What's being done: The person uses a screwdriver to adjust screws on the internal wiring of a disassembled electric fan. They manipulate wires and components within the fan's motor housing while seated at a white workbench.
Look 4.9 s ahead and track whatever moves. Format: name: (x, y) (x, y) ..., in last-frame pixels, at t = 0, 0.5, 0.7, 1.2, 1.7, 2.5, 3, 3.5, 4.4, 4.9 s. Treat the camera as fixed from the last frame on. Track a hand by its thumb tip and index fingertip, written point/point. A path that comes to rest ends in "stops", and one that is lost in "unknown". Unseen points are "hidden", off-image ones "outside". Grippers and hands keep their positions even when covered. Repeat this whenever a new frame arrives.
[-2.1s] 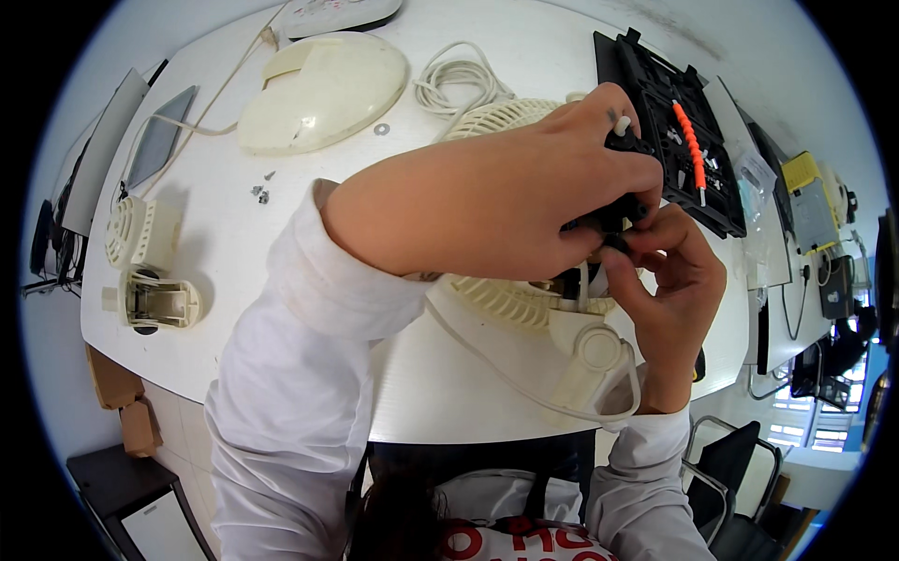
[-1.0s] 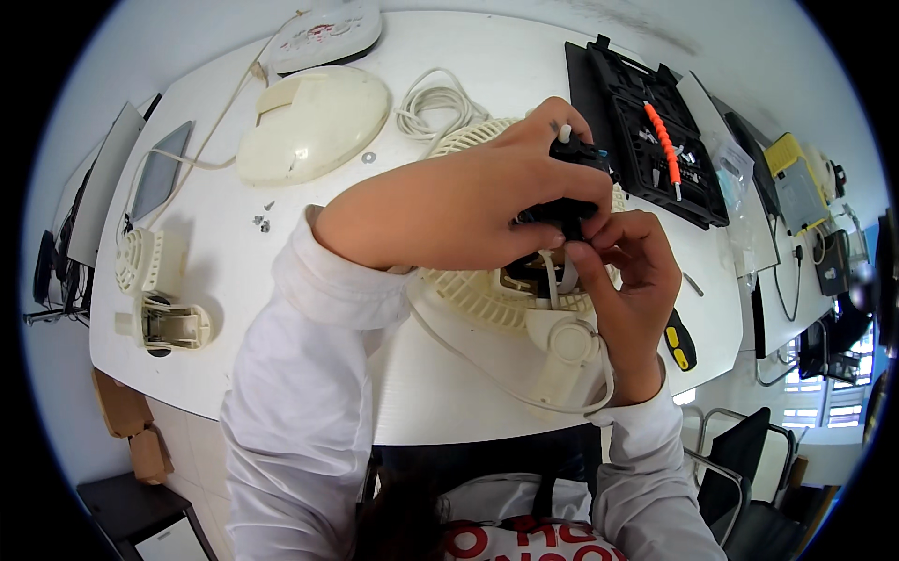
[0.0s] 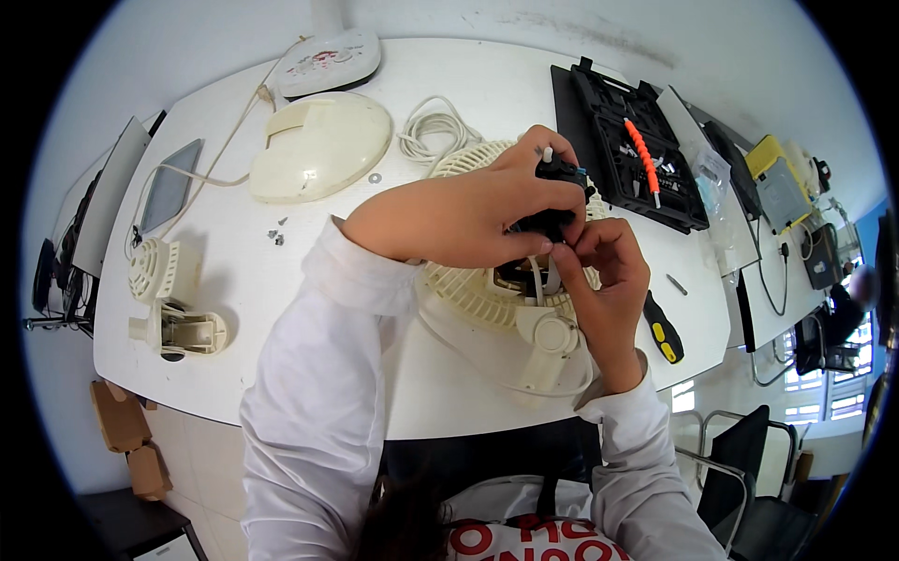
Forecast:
black and yellow screwdriver: (650, 304) (650, 304) (650, 304) (661, 302) (705, 349) (672, 340) (666, 343) (660, 346) (635, 360) (630, 359)
cream fan head with black motor: (520, 243) (521, 243) (519, 242) (522, 242) (531, 228) (536, 228) stops
left hand: (540, 247)/(563, 229) (539, 252)/(562, 233) (537, 249)/(556, 237) (540, 239)/(562, 231) (552, 218)/(569, 201) stops
right hand: (554, 248)/(577, 245) (576, 247)/(589, 241) (630, 268)/(641, 246) (668, 329)/(680, 312) (699, 387)/(725, 353) (668, 383)/(690, 345) (660, 384)/(681, 347) (649, 385)/(676, 353) (624, 412)/(650, 385) (610, 412)/(653, 378)

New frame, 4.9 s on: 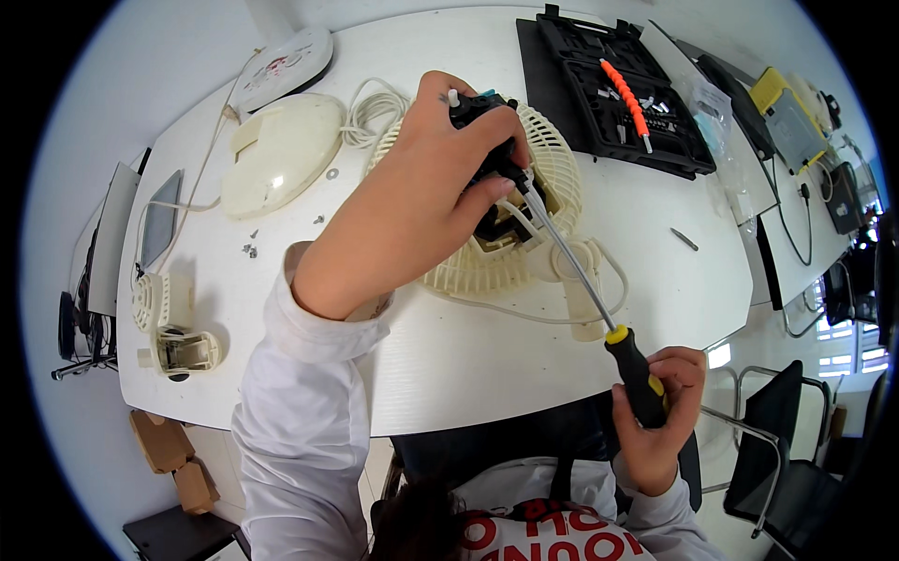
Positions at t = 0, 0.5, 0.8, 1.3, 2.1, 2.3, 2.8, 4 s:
black and yellow screwdriver: (620, 339) (621, 332) (618, 332) (615, 334) (621, 329) stops
right hand: (611, 395)/(656, 357) (622, 386)/(655, 349) (646, 369)/(644, 334) (622, 375)/(628, 350) (614, 380)/(645, 339) (636, 369)/(641, 337) (624, 380)/(633, 349) (628, 369)/(632, 337)

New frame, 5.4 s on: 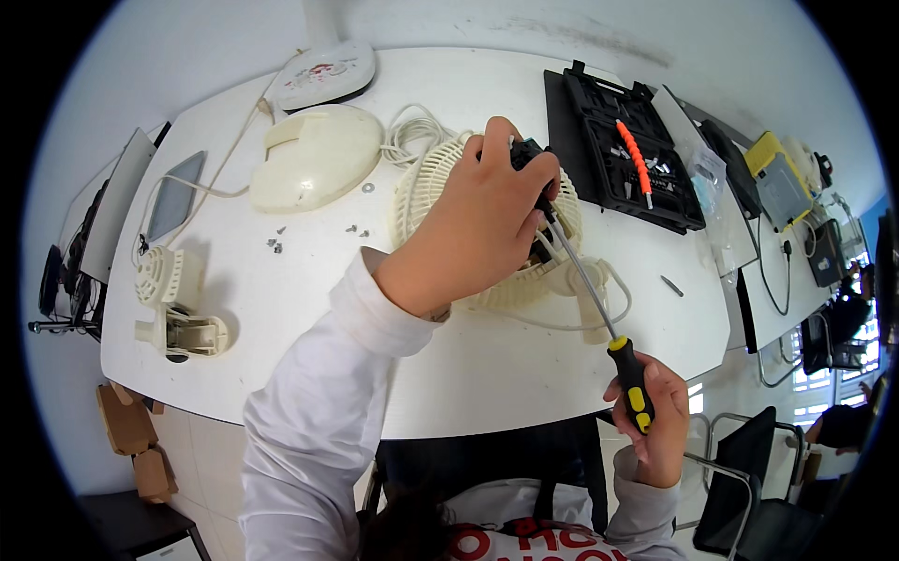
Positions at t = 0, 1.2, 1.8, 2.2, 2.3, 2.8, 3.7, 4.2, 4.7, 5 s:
black and yellow screwdriver: (620, 348) (617, 348) (607, 341) (607, 338) (602, 340) (612, 332) stops
left hand: (527, 213)/(548, 189) (515, 218)/(539, 192) (494, 215)/(525, 189) (494, 209)/(524, 185) (494, 209)/(524, 185) (497, 212)/(526, 185) (480, 192)/(504, 174) (474, 201)/(500, 176) (479, 199)/(504, 177) (483, 195)/(506, 178)
right hand: (651, 369)/(626, 350) (631, 379)/(632, 351) (616, 386)/(639, 348) (616, 393)/(633, 354) (610, 398)/(627, 354) (626, 390)/(649, 359) (624, 391)/(656, 351) (623, 385)/(642, 344) (618, 392)/(646, 355) (621, 387)/(641, 349)

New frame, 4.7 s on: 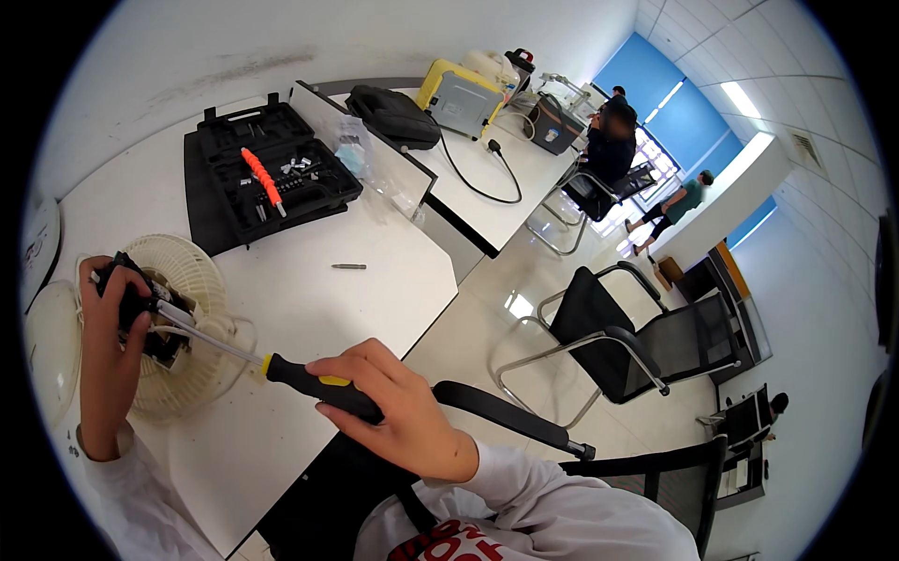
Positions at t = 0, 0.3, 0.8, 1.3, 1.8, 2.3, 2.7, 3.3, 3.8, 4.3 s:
right hand: (326, 409)/(315, 365) (322, 405)/(311, 362) (327, 419)/(318, 357) (333, 394)/(324, 359) (333, 391)/(321, 361) (325, 415)/(319, 371) (315, 427)/(311, 365) (322, 415)/(308, 357) (328, 424)/(312, 372) (334, 422)/(317, 360)

